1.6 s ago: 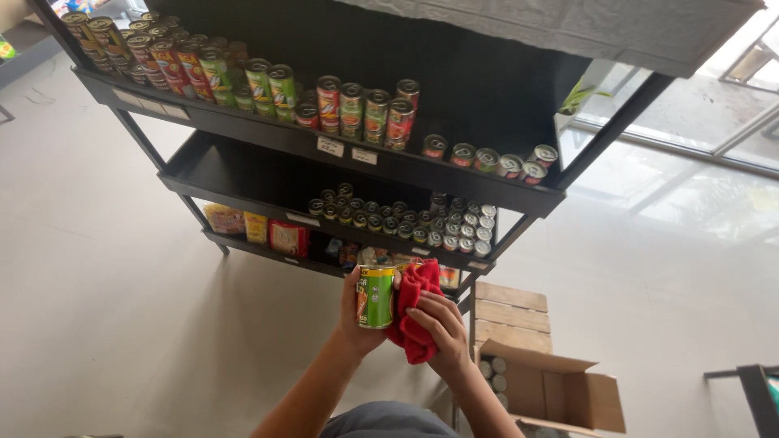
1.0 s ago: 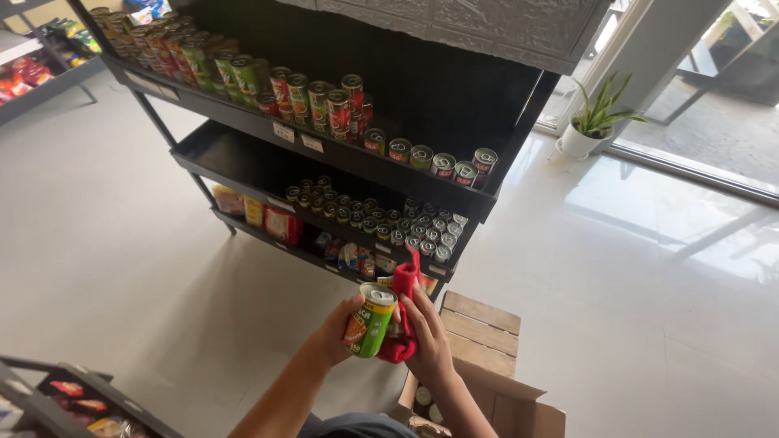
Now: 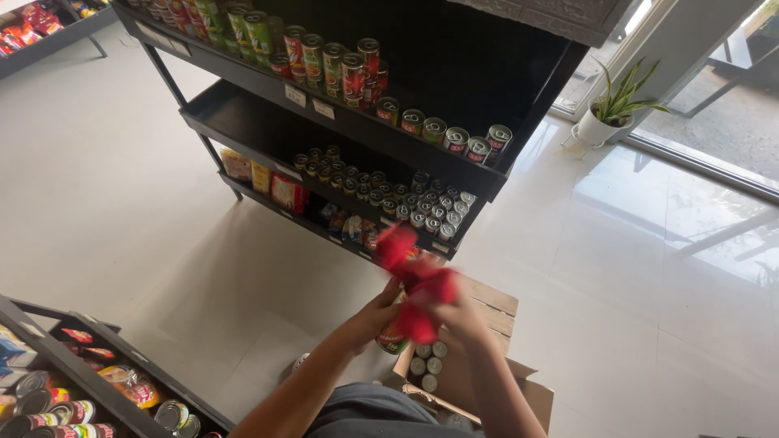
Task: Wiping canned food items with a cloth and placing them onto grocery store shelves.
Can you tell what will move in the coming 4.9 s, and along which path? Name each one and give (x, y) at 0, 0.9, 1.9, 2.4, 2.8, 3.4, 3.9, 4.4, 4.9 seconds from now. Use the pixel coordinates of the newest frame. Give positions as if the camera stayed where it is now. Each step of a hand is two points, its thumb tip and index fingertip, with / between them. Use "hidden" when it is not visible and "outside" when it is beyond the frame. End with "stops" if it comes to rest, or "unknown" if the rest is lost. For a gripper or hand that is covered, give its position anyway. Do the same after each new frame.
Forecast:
red cloth: (416, 286) (329, 286) (289, 228) (302, 227) (284, 146) (232, 142) (211, 163) (248, 189) (326, 188)
green can with yellow rim: (393, 331) hidden (240, 239) (261, 209) (224, 136) (243, 148) (218, 159) (255, 164) (334, 164)
green can with yellow rim: hidden hidden (261, 252) (286, 198) (246, 134) (242, 151) (239, 163) (239, 162) (304, 168)
left hand: (413, 301)/(420, 283) (320, 257)/(347, 261) (232, 208)/(255, 226) (250, 184)/(281, 193) (240, 140)/(229, 123) (239, 130)/(256, 149) (241, 153)/(247, 182) (252, 138)/(268, 165) (309, 159)/(315, 162)
right hand: (404, 297)/(406, 285) (329, 312)/(325, 273) (283, 209)/(290, 215) (299, 212)/(310, 213) (283, 140)/(297, 136) (232, 133)/(236, 136) (212, 134)/(233, 142) (255, 164)/(275, 157) (328, 167)/(345, 157)

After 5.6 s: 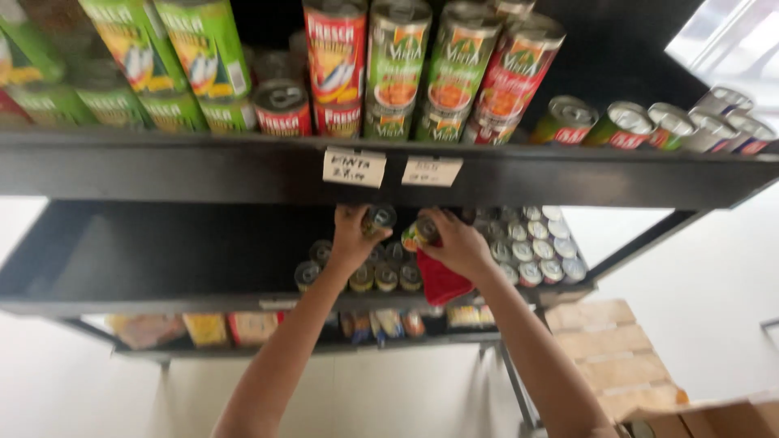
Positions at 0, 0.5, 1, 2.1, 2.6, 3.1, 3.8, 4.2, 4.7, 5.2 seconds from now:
red cloth: (442, 279) (435, 250) (440, 271) outside outside outside outside outside outside outside
green can with yellow rim: (422, 232) (410, 222) hidden hidden hidden hidden hidden hidden hidden hidden
green can with yellow rim: (379, 221) (383, 223) (405, 246) hidden hidden hidden hidden hidden hidden hidden
left hand: (388, 232)/(370, 206) (385, 231)/(385, 210) (408, 251)/(408, 225) outside (706, 437)/(704, 423) outside/(696, 426) outside outside outside outside
right hand: (423, 247)/(423, 211) (413, 230)/(406, 215) (420, 242)/(420, 236) outside outside/(711, 412) (690, 416)/(674, 414) outside outside outside outside

